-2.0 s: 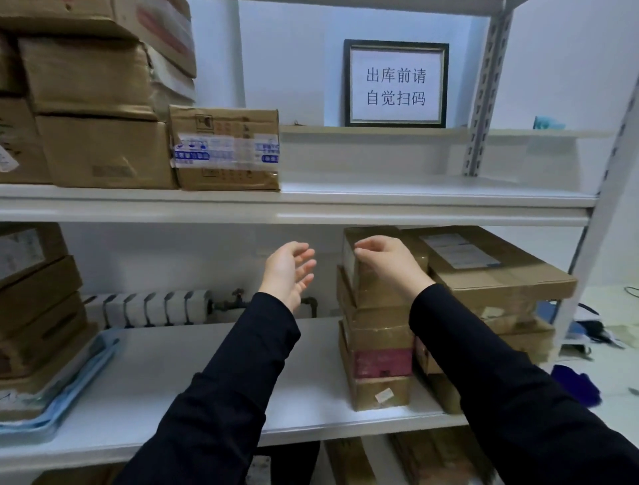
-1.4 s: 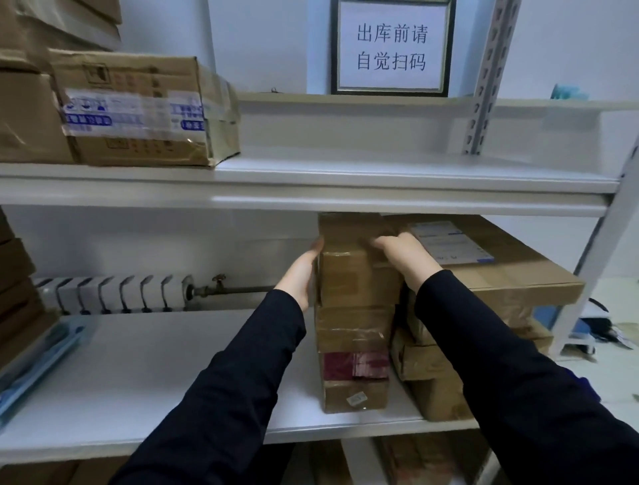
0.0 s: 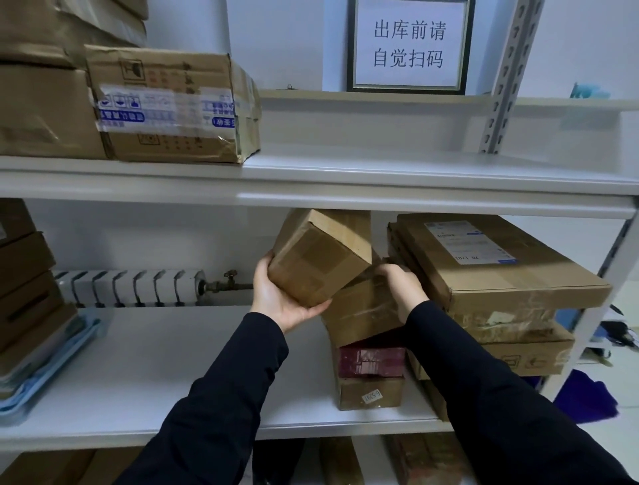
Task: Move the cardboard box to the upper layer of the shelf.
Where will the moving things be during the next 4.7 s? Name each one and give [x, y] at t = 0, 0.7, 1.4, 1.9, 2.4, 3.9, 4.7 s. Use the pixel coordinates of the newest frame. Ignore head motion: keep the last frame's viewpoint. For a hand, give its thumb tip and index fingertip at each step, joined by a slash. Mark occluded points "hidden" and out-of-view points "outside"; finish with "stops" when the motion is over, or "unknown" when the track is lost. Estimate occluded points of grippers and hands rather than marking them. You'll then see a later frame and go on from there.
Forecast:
tall plain brown cardboard box: [319, 256] [295, 270] [181, 309] outside hidden hidden outside
wide taped brown cardboard box: [363, 308] [360, 305] [281, 354] hidden hidden hidden outside
left hand: [277, 250]/[308, 258] [250, 275]/[282, 281] [156, 319]/[197, 322] outside/[1, 338] unknown
right hand: [369, 263]/[381, 272] [363, 255]/[381, 252] [287, 251]/[300, 261] [167, 191]/[205, 248] unknown

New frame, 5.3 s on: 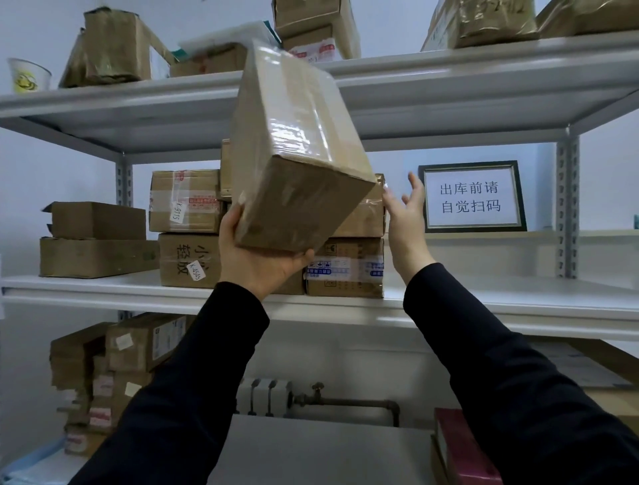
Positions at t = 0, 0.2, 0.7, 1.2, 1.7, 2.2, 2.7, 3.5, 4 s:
tall plain brown cardboard box: [298, 155] [332, 141] [350, 149] [348, 120] [339, 136] [336, 142] stops
wide taped brown cardboard box: [361, 212] [361, 212] [361, 212] [361, 212] [361, 212] [361, 212] [337, 201] stops
left hand: [247, 199]/[297, 197] [281, 167]/[303, 170] [313, 135]/[329, 159] [311, 138]/[310, 137] [306, 153]/[306, 172] [301, 185]/[310, 186] [314, 206]/[310, 209] [305, 228]/[300, 245] [316, 252]/[301, 250]
right hand: [386, 184]/[408, 171] [412, 167]/[400, 151] [388, 176]/[396, 169] [390, 138]/[386, 142] [371, 155]/[375, 162] [364, 159]/[372, 169] [372, 206]/[360, 221] [370, 203]/[372, 218] [371, 251]/[385, 250]

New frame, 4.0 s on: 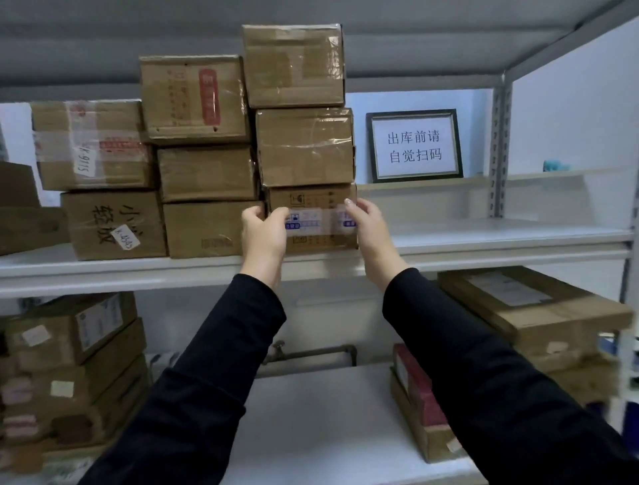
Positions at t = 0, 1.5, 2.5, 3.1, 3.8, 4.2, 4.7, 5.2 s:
pink cardboard box: [417, 385] [442, 385] [406, 379] [425, 389] [385, 389] [379, 372] [354, 393] [319, 385]
small brown box with numbered sticker: [431, 432] [431, 432] [431, 432] [506, 399] [475, 384] [475, 363] [510, 409] outside
left hand: [284, 208]/[263, 207] [415, 375]/[404, 382] [406, 389]/[405, 397] [415, 394]/[424, 400] [377, 401]/[387, 407] [399, 414]/[379, 406] [380, 479]/[366, 441] outside/[385, 430]
right hand: [345, 203]/[355, 202] [433, 363]/[439, 357] [437, 356]/[446, 375] [442, 380]/[437, 392] [422, 379]/[424, 378] [420, 375]/[419, 363] [425, 390]/[417, 354] [455, 355]/[450, 340]

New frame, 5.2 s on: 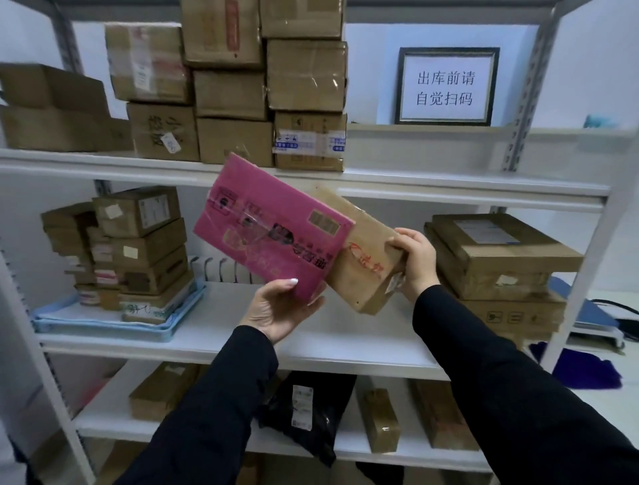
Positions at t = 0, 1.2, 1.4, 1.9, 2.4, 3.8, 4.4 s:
pink cardboard box: [274, 228] [332, 83] [344, 83] [358, 64] [357, 49] [384, 100] [384, 103]
small brown box with numbered sticker: [361, 255] [392, 169] [388, 164] [391, 153] [382, 150] stops
left hand: [306, 287]/[317, 268] [284, 127]/[316, 131] [296, 108]/[331, 118] [305, 83]/[344, 96] [306, 66]/[346, 83] [359, 106]/[361, 120] [354, 120]/[356, 122]
right hand: [384, 240]/[388, 233] [432, 140]/[421, 158] [427, 118]/[407, 152] [399, 151]/[416, 146] [407, 166]/[414, 159] [410, 115]/[403, 115] [406, 118]/[399, 122]

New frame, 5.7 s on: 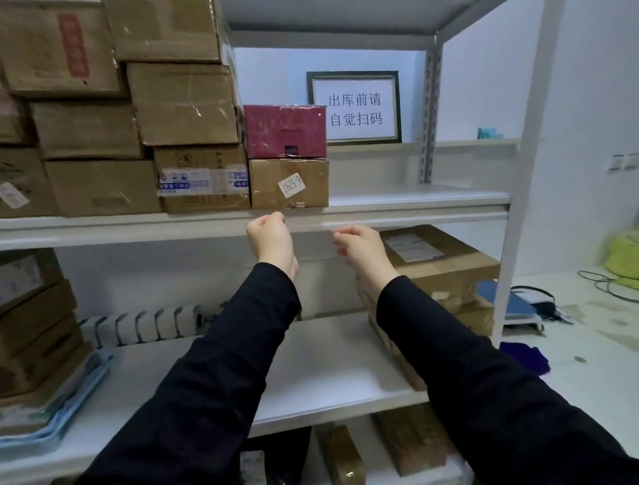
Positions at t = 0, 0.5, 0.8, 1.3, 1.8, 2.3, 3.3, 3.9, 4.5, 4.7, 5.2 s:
flat cardboard box with shipping label: [434, 255] [434, 255] [434, 255] [437, 258] [405, 265] [375, 265] [372, 232] [420, 199] [408, 197] [402, 197] [391, 194]
left hand: [282, 225]/[279, 223] [356, 256]/[360, 255] [393, 271]/[395, 272] [411, 270]/[408, 275] [362, 272]/[359, 275] [318, 258]/[320, 265] [255, 242]/[280, 221] [331, 201]/[336, 201] [360, 169]/[343, 190] [364, 206]/[341, 207] [346, 212]/[342, 214]
right hand: [335, 234]/[331, 235] [395, 264]/[389, 264] [428, 258]/[423, 257] [446, 260]/[447, 256] [445, 249]/[441, 252] [431, 244]/[433, 249] [466, 186]/[448, 189] [486, 186]/[477, 181] [457, 187]/[458, 181] [448, 185]/[450, 178] [435, 194]/[439, 180]

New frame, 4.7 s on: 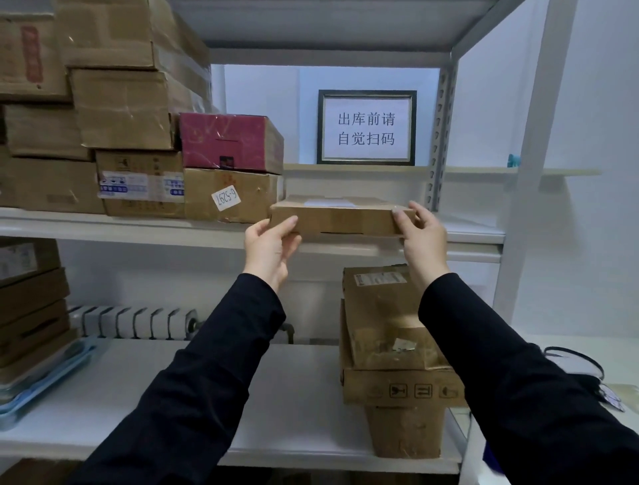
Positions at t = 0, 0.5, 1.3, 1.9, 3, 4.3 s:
worn taped cardboard box with torn sticker: [389, 317] [389, 317] [395, 312] [378, 309] [261, 366] [314, 177]
left hand: [296, 222]/[280, 222] [284, 227]/[281, 230] [351, 313]/[342, 319] [338, 292]/[342, 307] [188, 299]/[207, 319] [216, 130]/[258, 172]
right hand: [397, 208]/[409, 199] [393, 217]/[404, 202] [426, 305]/[436, 309] [435, 281]/[425, 286] [326, 288]/[401, 276] [404, 161]/[391, 167]

